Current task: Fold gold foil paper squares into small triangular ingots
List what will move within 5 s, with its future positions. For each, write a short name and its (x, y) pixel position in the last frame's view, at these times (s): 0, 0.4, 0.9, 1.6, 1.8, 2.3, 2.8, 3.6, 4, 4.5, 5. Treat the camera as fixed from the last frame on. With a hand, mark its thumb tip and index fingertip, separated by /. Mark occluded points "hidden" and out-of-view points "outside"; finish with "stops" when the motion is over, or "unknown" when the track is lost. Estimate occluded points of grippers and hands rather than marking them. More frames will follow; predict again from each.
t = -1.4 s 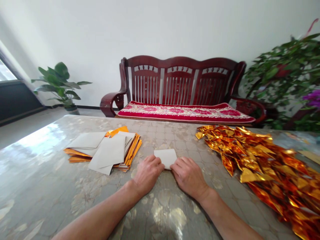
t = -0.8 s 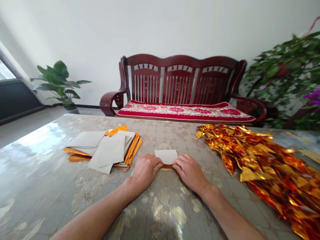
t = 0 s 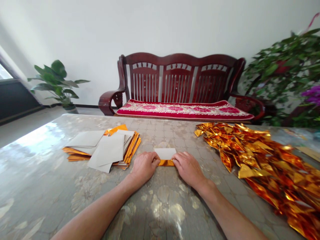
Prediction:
gold foil paper sheet with white backing: (166, 157) (165, 157) (166, 157) (166, 157) (166, 157) (168, 162) (165, 169) (164, 171) (165, 166) (168, 166) (168, 164)
left hand: (158, 160)/(157, 163) (158, 160)/(156, 162) (158, 160)/(159, 159) (159, 175)/(164, 164) (159, 174)/(163, 165) (159, 167)/(162, 166) (156, 161)/(165, 160) (157, 160)/(165, 159) (156, 165)/(164, 170) (167, 181)/(166, 169) (159, 165)/(164, 165)
right hand: (174, 160)/(173, 162) (173, 160)/(173, 161) (174, 160)/(172, 158) (179, 172)/(170, 164) (180, 171)/(173, 165) (168, 178)/(166, 180) (175, 165)/(165, 166) (168, 167)/(161, 166) (173, 165)/(169, 163) (175, 171)/(170, 164) (180, 171)/(168, 161)

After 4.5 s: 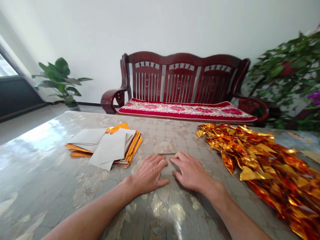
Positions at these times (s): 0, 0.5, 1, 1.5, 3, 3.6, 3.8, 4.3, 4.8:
gold foil paper sheet with white backing: (169, 165) (169, 163) (169, 159) (168, 159) (171, 159) (168, 160) stops
left hand: (168, 180)/(167, 168) (160, 164)/(165, 165) (162, 161)/(163, 163) (160, 159)/(160, 160) (165, 165)/(168, 165) (166, 176)/(169, 163) (162, 174)/(165, 163) (164, 168)/(166, 167) (162, 165)/(161, 166)
right hand: (176, 171)/(171, 164) (181, 171)/(169, 160) (178, 156)/(174, 155) (178, 156)/(175, 157) (178, 156)/(178, 159) (174, 158)/(177, 157) (178, 157)/(181, 156) (171, 165)/(169, 164) (171, 162)/(172, 166)

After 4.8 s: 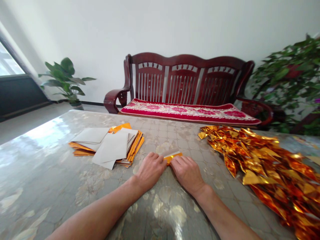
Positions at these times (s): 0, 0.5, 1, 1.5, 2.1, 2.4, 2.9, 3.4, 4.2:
left hand: (164, 165)/(163, 167) (164, 164)/(162, 168) (163, 163)/(166, 161) (163, 162)/(166, 162) (162, 162)/(164, 165) (164, 163)/(163, 166) (162, 163)/(164, 166) (163, 164)/(164, 168) (166, 162)/(162, 166)
right hand: (173, 163)/(174, 167) (170, 166)/(166, 163) (174, 161)/(173, 163) (170, 161)/(170, 163) (171, 161)/(170, 162) (172, 162)/(170, 163) (171, 161)/(172, 166) stops

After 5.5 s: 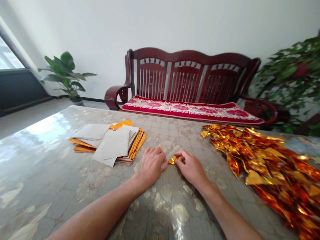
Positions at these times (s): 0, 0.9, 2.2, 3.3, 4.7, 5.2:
gold foil paper sheet with white backing: (171, 157) (173, 156) (176, 158) (175, 158) (173, 157) (175, 163)
left hand: (166, 160)/(164, 162) (170, 168)/(170, 166) (171, 170)/(171, 172) (171, 170)/(175, 168) (167, 170)/(170, 165) (173, 170)/(172, 170)
right hand: (177, 160)/(174, 157) (177, 159)/(177, 156) (183, 163)/(181, 164) (182, 162)/(182, 163) (182, 160)/(180, 158) (181, 158)/(181, 162)

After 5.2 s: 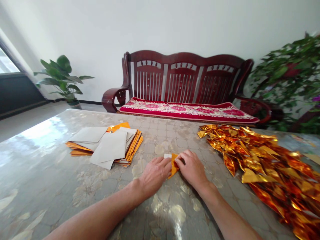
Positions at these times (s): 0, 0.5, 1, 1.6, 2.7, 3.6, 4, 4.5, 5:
gold foil paper sheet with white backing: (173, 164) (174, 167) (176, 169) (175, 171) (174, 173) (173, 174) (169, 163) (171, 168) (171, 169)
left hand: (171, 171)/(170, 171) (173, 178)/(172, 178) (173, 179)/(173, 178) (173, 178)/(173, 173) (173, 179)/(172, 173) (174, 181)/(172, 174) (173, 181)/(172, 173) (173, 181)/(169, 177) (173, 181)/(170, 179)
right hand: (178, 158)/(179, 163) (179, 158)/(179, 159) (178, 161)/(178, 160) (178, 163)/(175, 163) (175, 163)/(173, 166) (175, 164)/(172, 167) (175, 166)/(173, 169) (177, 166)/(174, 170) (176, 168)/(172, 167)

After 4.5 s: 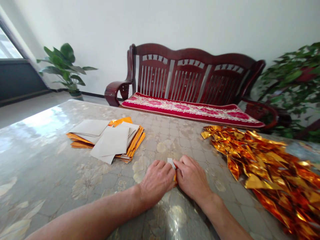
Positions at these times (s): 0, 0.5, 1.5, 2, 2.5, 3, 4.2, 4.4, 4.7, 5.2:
left hand: (174, 181)/(171, 177) (174, 180)/(171, 178) (176, 178)/(176, 176) (176, 179)/(181, 173) (173, 176)/(177, 172) (172, 175)/(178, 169) (170, 175)/(174, 174) (170, 175)/(174, 172) (170, 170)/(174, 170) (172, 168)/(173, 169)
right hand: (179, 166)/(175, 169) (178, 168)/(174, 167) (187, 168)/(175, 164) (192, 171)/(181, 172) (188, 170)/(177, 171) (189, 166)/(176, 160) (184, 162)/(173, 158) (180, 160)/(175, 155) (176, 165)/(174, 154) (174, 166)/(175, 154)

